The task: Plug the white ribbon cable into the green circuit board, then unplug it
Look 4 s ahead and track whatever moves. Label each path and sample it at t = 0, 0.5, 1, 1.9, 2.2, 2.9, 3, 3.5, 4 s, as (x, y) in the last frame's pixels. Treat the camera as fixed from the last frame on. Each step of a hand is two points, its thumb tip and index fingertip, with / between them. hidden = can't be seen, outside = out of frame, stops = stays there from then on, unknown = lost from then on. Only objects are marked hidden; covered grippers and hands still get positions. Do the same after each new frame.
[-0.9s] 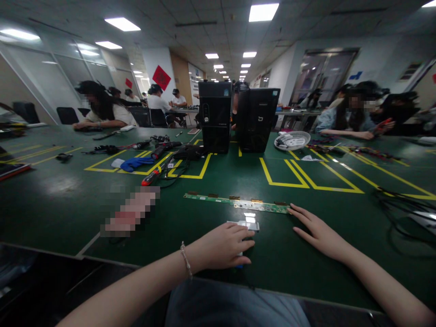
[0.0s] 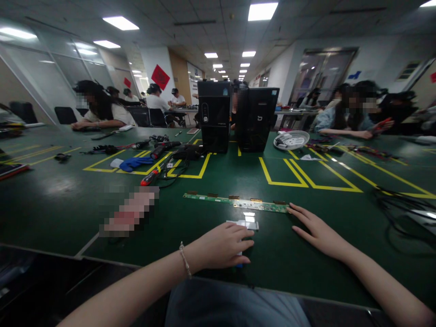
long green circuit board: (236, 203) (236, 203) (236, 203) (236, 203) (236, 203) (236, 203) (236, 203) (236, 203) (232, 190)
left hand: (250, 264)/(254, 245) (247, 262)/(254, 245) (231, 211)/(231, 211) (222, 211)/(219, 216) (223, 211)/(219, 216) (225, 214)/(221, 219) (226, 216)/(222, 220) (249, 237)/(253, 224) (259, 231)/(258, 220)

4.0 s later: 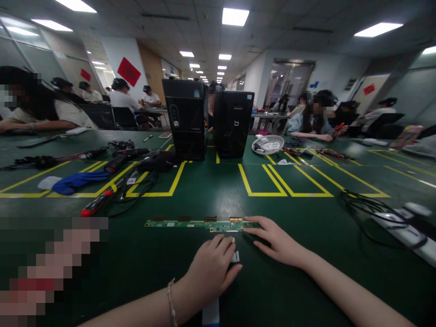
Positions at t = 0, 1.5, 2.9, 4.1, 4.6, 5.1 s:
white ribbon cable: (215, 276) (216, 259) stops
left hand: (240, 265)/(238, 247) (243, 287)/(238, 250) (241, 282)/(239, 247) stops
right hand: (257, 243)/(244, 231) (253, 247)/(240, 232) (256, 231)/(250, 220) (255, 235)/(246, 221) (254, 247)/(241, 231) (254, 246)/(241, 231)

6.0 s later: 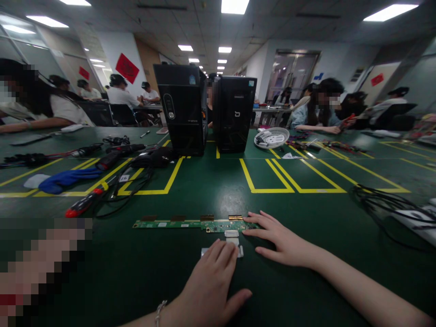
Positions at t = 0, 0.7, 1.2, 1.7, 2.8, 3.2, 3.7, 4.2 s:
white ribbon cable: (216, 263) (215, 261) (215, 261) (215, 261) (213, 275) stops
left hand: (249, 294)/(240, 251) (251, 300)/(237, 255) (249, 296)/(238, 254) (244, 295)/(236, 254) (193, 222)/(197, 212) (183, 224)/(187, 214) (173, 216)/(177, 208) (163, 209)/(166, 204)

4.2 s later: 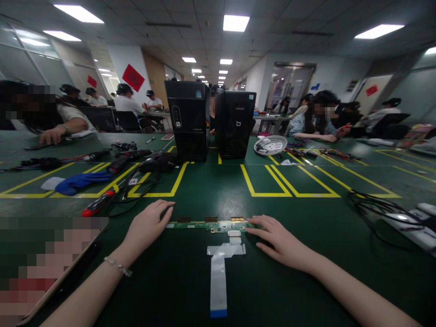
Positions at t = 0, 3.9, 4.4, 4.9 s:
long green circuit board: (204, 225) (339, 218) (339, 218) (343, 220)
left hand: (171, 209)/(173, 206) (170, 215)/(171, 215) stops

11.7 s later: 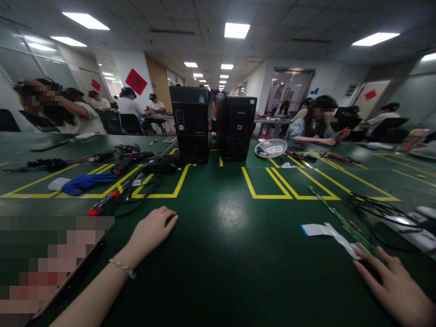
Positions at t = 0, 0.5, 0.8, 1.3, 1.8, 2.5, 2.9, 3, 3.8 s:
white ribbon cable: (332, 234) (332, 234) (332, 234) (332, 236) (331, 233) (329, 238) (330, 258) (330, 258) (331, 270)

